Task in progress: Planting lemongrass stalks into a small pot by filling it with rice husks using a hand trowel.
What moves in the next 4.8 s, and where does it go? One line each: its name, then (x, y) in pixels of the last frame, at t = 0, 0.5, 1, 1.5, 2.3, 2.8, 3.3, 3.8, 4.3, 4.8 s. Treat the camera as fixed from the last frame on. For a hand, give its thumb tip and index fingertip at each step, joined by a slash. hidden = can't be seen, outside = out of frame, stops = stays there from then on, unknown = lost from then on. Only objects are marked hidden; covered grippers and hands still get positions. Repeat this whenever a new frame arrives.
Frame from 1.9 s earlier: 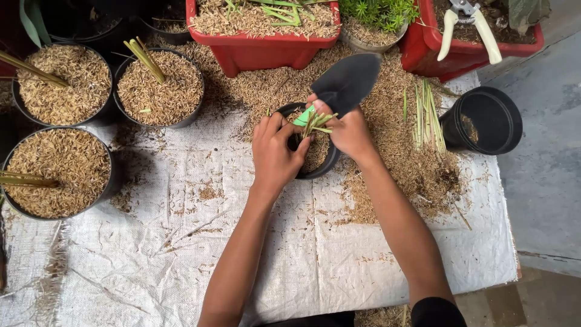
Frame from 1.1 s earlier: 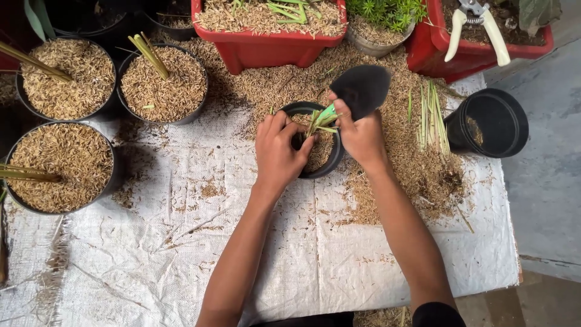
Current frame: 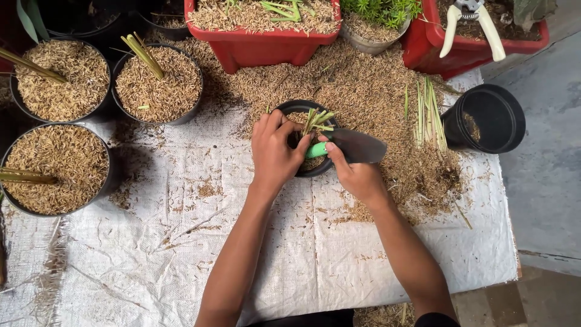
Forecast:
black hand trowel with green handle: (347, 146) (355, 108) (353, 102) (351, 128) (384, 136) (353, 171) (356, 144) (358, 133) (366, 98) (345, 85)
left hand: (308, 137)/(301, 133) (308, 137)/(301, 132) (309, 137)/(301, 132) (309, 138)/(301, 133) (275, 132)/(272, 113) (263, 137)/(260, 114) (264, 132)/(265, 113) (319, 142)/(312, 125) (314, 137)/(306, 129) (315, 137)/(305, 131)
right hand: (331, 145)/(325, 142) (338, 112)/(332, 106) (336, 107)/(329, 106) (335, 140)/(332, 133) (379, 165)/(377, 156) (368, 194)/(364, 183) (362, 168)/(368, 160) (374, 162)/(376, 147) (370, 121)/(368, 115) (323, 105)/(319, 103)

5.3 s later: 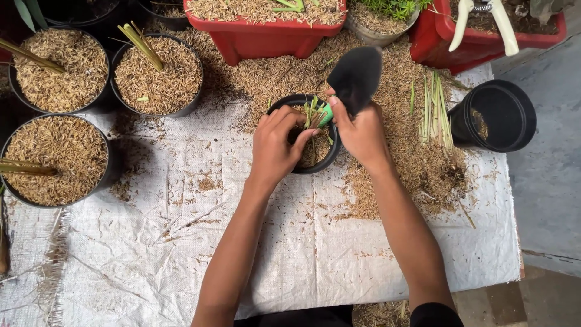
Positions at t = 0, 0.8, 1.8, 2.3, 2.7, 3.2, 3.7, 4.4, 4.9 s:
black hand trowel with green handle: (350, 88) (375, 119) (345, 91) (360, 100) (365, 119) (415, 89) (356, 157) (360, 120) (385, 96)
right hand: (333, 104)/(328, 100) (350, 120)/(342, 115) (323, 94)/(319, 87) (343, 109)/(337, 104) (337, 127)/(335, 117) (401, 127)/(398, 106) (377, 176)/(372, 170) (381, 148)/(385, 134) (379, 120)/(376, 110)

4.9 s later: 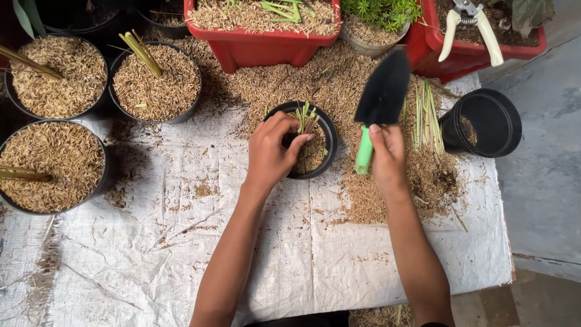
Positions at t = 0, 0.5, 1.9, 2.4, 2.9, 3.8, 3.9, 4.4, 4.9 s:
black hand trowel with green handle: (379, 104) (379, 102) (375, 104) (361, 112) (366, 115) (356, 113) (359, 113) (363, 109) (358, 113)
right hand: (374, 127)/(371, 118) (372, 125)/(368, 120) (349, 104)/(341, 101) (337, 113)/(332, 106) (338, 114)/(332, 108) (329, 112)/(325, 106) (331, 112)/(325, 106) (333, 112)/(330, 104) (324, 124)/(330, 105)

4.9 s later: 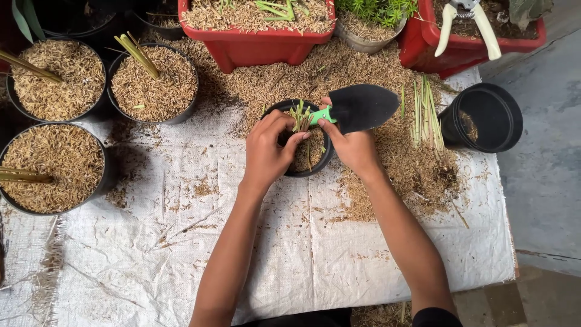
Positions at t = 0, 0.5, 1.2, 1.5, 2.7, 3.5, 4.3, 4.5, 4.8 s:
black hand trowel with green handle: (353, 109) (355, 102) (356, 105) (385, 102) (352, 133) (353, 150) (354, 121) (347, 116) (347, 95)
right hand: (319, 121)/(325, 102) (322, 123)/(325, 110) (342, 117)/(339, 105) (355, 116)/(349, 103) (369, 158)/(374, 149) (375, 166)/(367, 168) (370, 146)/(373, 135) (362, 146)/(367, 132) (353, 118)/(354, 112)

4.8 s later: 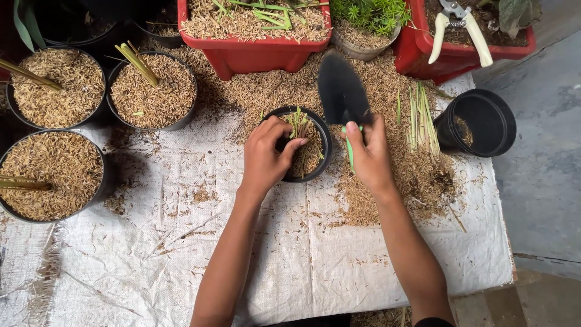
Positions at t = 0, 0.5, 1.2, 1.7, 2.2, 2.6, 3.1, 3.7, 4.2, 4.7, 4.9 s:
black hand trowel with green handle: (345, 103) (354, 90) (357, 103) (342, 136) (342, 158) (339, 160) (358, 115) (332, 84) (339, 94) (344, 110) (345, 109)
right hand: (351, 125)/(352, 119) (327, 103)/(323, 93) (338, 117)/(330, 119) (331, 147)/(327, 149) (325, 157)/(315, 150) (315, 160)/(309, 162) (335, 118)/(327, 110) (302, 97)/(302, 103) (320, 104)/(314, 104) (328, 122)/(320, 119) (322, 135)/(320, 128)

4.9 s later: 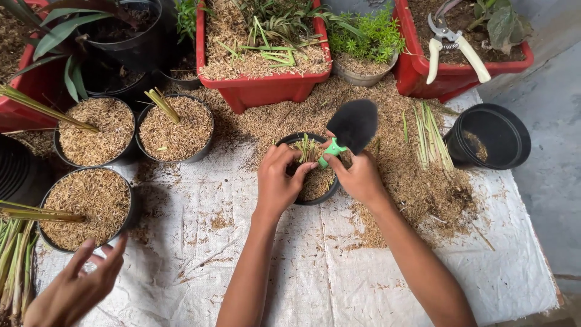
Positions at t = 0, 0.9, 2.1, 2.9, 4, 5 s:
black hand trowel with green handle: (349, 132) (357, 185) (351, 139) (365, 118) (357, 131) (353, 144)
right hand: (329, 158)/(327, 152) (379, 207)/(377, 203) (367, 168)/(373, 154) (337, 125)/(331, 124) (338, 136)/(328, 136) (340, 158)/(337, 172)

